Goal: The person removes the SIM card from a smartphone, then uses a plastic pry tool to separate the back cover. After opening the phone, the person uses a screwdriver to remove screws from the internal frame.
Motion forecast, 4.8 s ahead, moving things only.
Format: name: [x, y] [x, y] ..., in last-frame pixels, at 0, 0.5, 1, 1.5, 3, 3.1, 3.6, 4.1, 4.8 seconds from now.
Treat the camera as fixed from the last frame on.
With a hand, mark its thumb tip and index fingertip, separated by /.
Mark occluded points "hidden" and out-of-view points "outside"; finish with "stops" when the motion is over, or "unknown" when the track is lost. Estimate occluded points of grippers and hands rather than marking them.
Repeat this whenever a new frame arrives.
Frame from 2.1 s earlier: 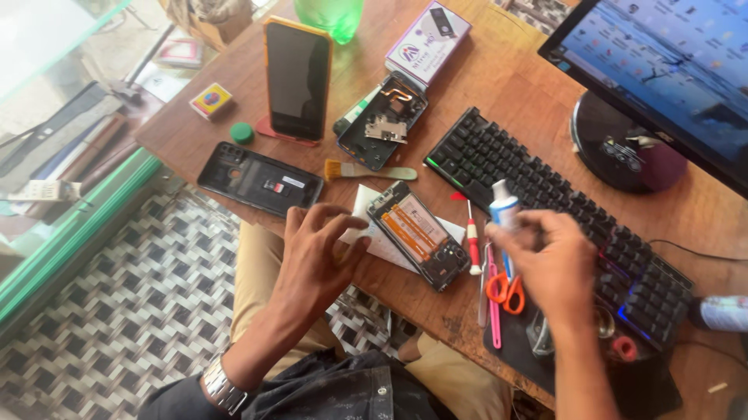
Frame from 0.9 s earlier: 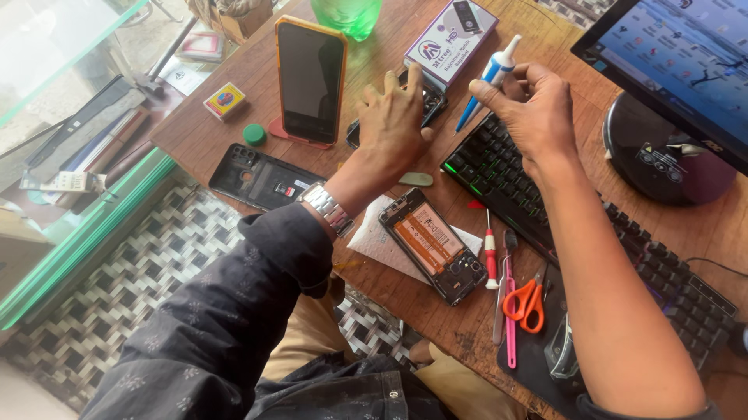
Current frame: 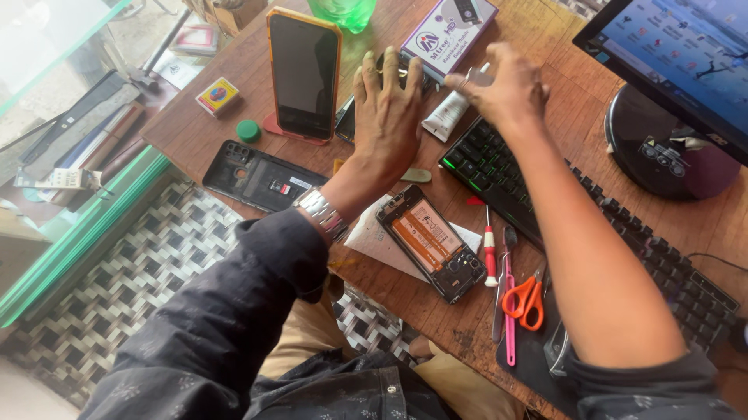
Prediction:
red and white screwdriver: [489, 249] [489, 249] [489, 249] [489, 249] [489, 249] [489, 249] [489, 249] [489, 249] [491, 273]
opened smartphone with exposed battery: [430, 244] [430, 244] [430, 244] [430, 244] [430, 244] [430, 244] [427, 235] [429, 243] [428, 262]
left hand: [413, 103]/[419, 36] [397, 164]/[407, 154] [364, 221]/[370, 202] [344, 215]/[346, 201] [402, 234]/[401, 220] [431, 247]/[438, 229] [472, 275]/[475, 243] [466, 313]/[472, 252] [491, 291]/[519, 286]
right hand: [436, 71]/[485, 36] [514, 236]/[531, 233] [421, 154]/[418, 146] [419, 140]/[425, 136] [524, 291]/[555, 285] [494, 302]/[554, 291] [486, 280]/[511, 277] [491, 296]/[520, 290] [564, 348]/[583, 333]

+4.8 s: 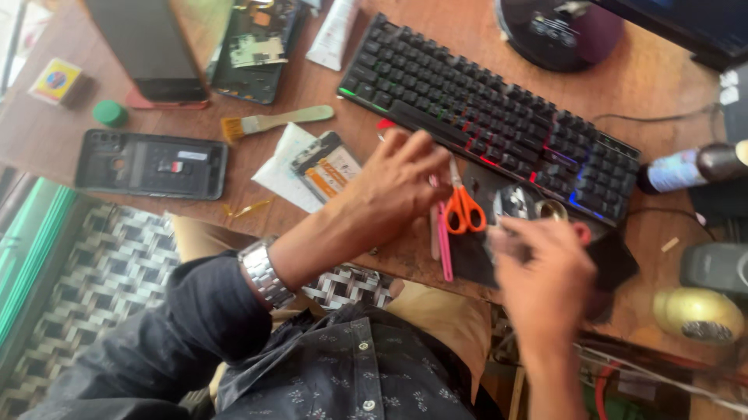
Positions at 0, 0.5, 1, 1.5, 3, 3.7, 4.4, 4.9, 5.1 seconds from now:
orange-handled scissors: [463, 205] [465, 207] [393, 97] [330, 61] [320, 77] stops
red and white screwdriver: [416, 192] [423, 205] [371, 125] [311, 31] [298, 42] [298, 42] hidden hidden hidden
pink toothbrush and metal tweezers: [443, 237] [443, 237] [443, 237] [443, 237] [440, 196] [318, 49] [289, 58] stops
opened smartphone with exposed battery: [331, 173] [331, 173] [331, 173] [331, 173] [331, 173] [331, 173] [331, 173] [367, 196] [378, 202]
white paper sheet: [284, 171] [284, 171] [284, 171] [284, 171] [284, 171] [284, 171] [287, 168] [315, 163] [393, 168]
left hand: [418, 206]/[442, 193] [423, 197]/[412, 174] [383, 141]/[376, 111] [316, 26]/outside [294, 90]/[284, 84] [295, 90]/[286, 74] [276, 165]/[264, 135] [300, 200]/[286, 160] [322, 224]/[314, 174]
right hand: [494, 236]/[507, 217] [479, 238]/[487, 221] [412, 129]/[420, 114] [324, 85]/[335, 78] [440, 198]/[453, 197] [315, 40]/[334, 52] [359, 208]/[391, 161] [381, 245]/[405, 194] [406, 246]/[412, 185]

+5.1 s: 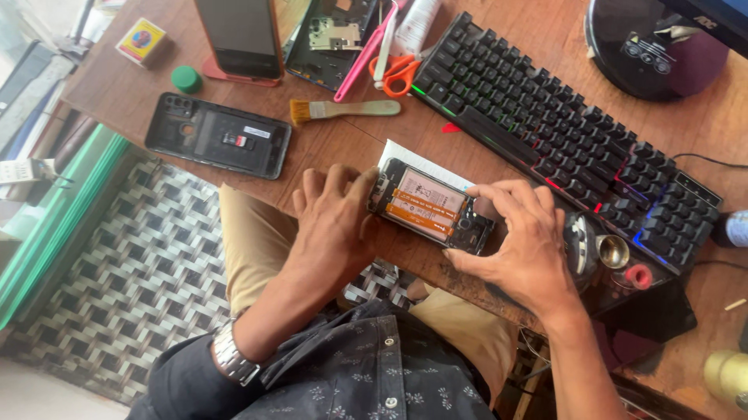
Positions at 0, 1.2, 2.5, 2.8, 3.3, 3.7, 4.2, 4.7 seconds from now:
pink toothbrush and metal tweezers: [370, 49] [370, 49] [370, 49] [370, 49] [357, 62] [376, 64] [390, 52] [384, 7]
black phone frame with metal shield: [333, 37] [333, 37] [333, 37] [333, 37] [333, 37] [336, 26] [326, 26] [315, 23]
flat metal pry tool: hidden [521, 190] [509, 219] stops
left hand: [373, 221]/[374, 170] [406, 244]/[409, 172] [396, 244]/[398, 168] stops
right hand: [454, 257]/[472, 197] [517, 204]/[539, 155] [457, 27]/outside [436, 44]/[430, 19] [359, 87]/[349, 72] [361, 80]/[369, 61] [377, 82]/[376, 60] [385, 96]/[377, 67]

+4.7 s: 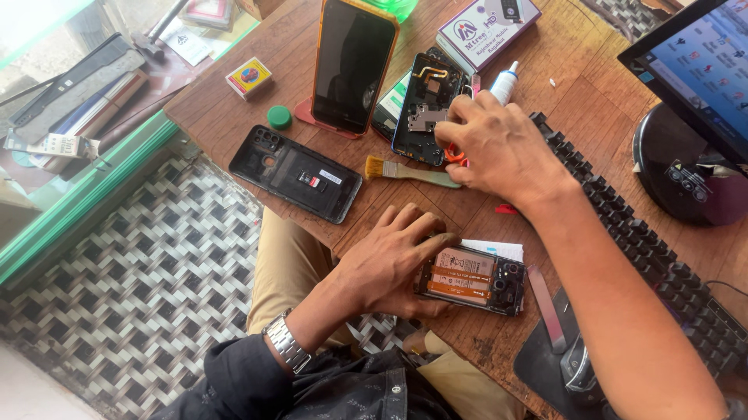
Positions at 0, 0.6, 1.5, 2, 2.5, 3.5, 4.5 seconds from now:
pink toothbrush and metal tweezers: [473, 99] [472, 99] [471, 99] [471, 99] [476, 143] [475, 150] [475, 150]
black phone frame with metal shield: [427, 110] [425, 104] [425, 104] [425, 104] [425, 104] [409, 98] [407, 122]
orange-cased smartphone with red stand: [352, 66] [352, 66] [315, 17] [317, 53] stops
right hand: [452, 170]/[452, 144] [378, 146]/[401, 74] [295, 50]/outside [447, 161]/[443, 135] [453, 164]/[458, 136] [417, 146]/[420, 129] [418, 168]/[418, 163]

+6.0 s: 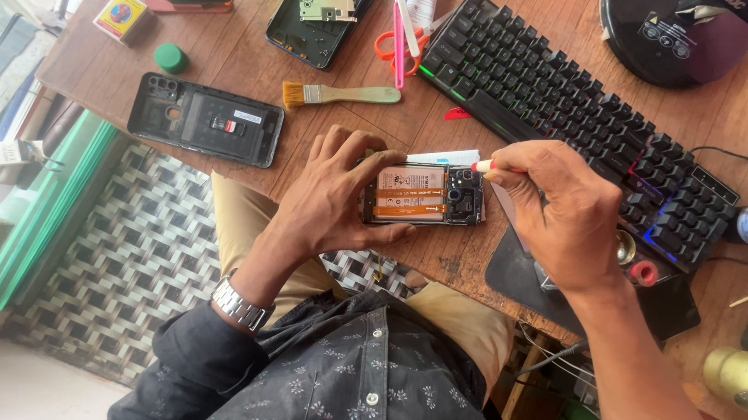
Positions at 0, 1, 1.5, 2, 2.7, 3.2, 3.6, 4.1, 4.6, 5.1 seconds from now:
red and white screwdriver: [491, 167] [475, 150] [482, 150] [479, 153] [470, 158] [468, 158] [482, 154] [483, 153] [486, 156] [478, 162]
right hand: [489, 166]/[502, 155] [457, 161]/[461, 126] [463, 154]/[473, 138] [466, 154]/[474, 142] [479, 147]/[494, 148] [476, 151]/[484, 146] [460, 162]/[470, 120] [478, 151]/[494, 144] [485, 155]/[504, 154] [484, 172]/[479, 165]

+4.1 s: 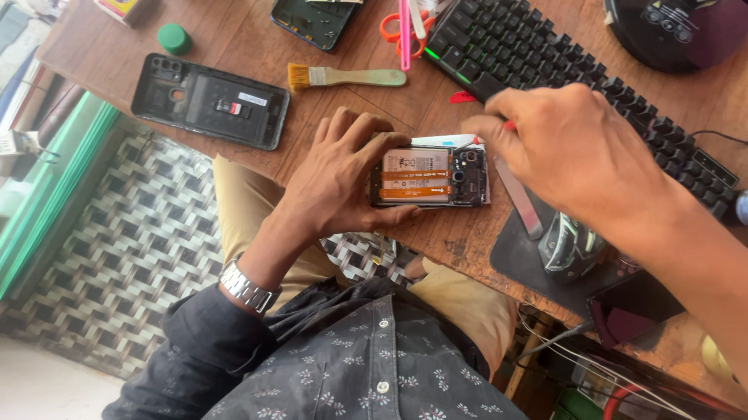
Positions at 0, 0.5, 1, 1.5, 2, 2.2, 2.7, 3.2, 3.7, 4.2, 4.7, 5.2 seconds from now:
red and white screwdriver: [491, 133] [494, 136] [487, 140] [461, 258] [444, 255] [445, 256] [438, 253] [458, 235] [512, 197] [520, 187] [509, 172] [509, 167]
left hand: [414, 213]/[406, 142] [412, 212]/[407, 141] [416, 214]/[409, 137] [459, 149]/[459, 135] [454, 143]/[442, 137] [457, 142]/[457, 134] [451, 139]/[452, 130] [294, 104]/[281, 88] [258, 113]/[252, 103] [434, 201]/[430, 133] [428, 204]/[429, 136] [426, 203]/[430, 136]
right hand: [486, 130]/[502, 125] [493, 135]/[511, 135] [494, 150]/[488, 143] [458, 240]/[463, 190] [435, 242]/[443, 185] [435, 243]/[446, 180] [429, 241]/[444, 182] [448, 213]/[462, 157] [504, 179]/[525, 150] [495, 189]/[522, 177] [494, 179]/[511, 161] [480, 172]/[501, 166]

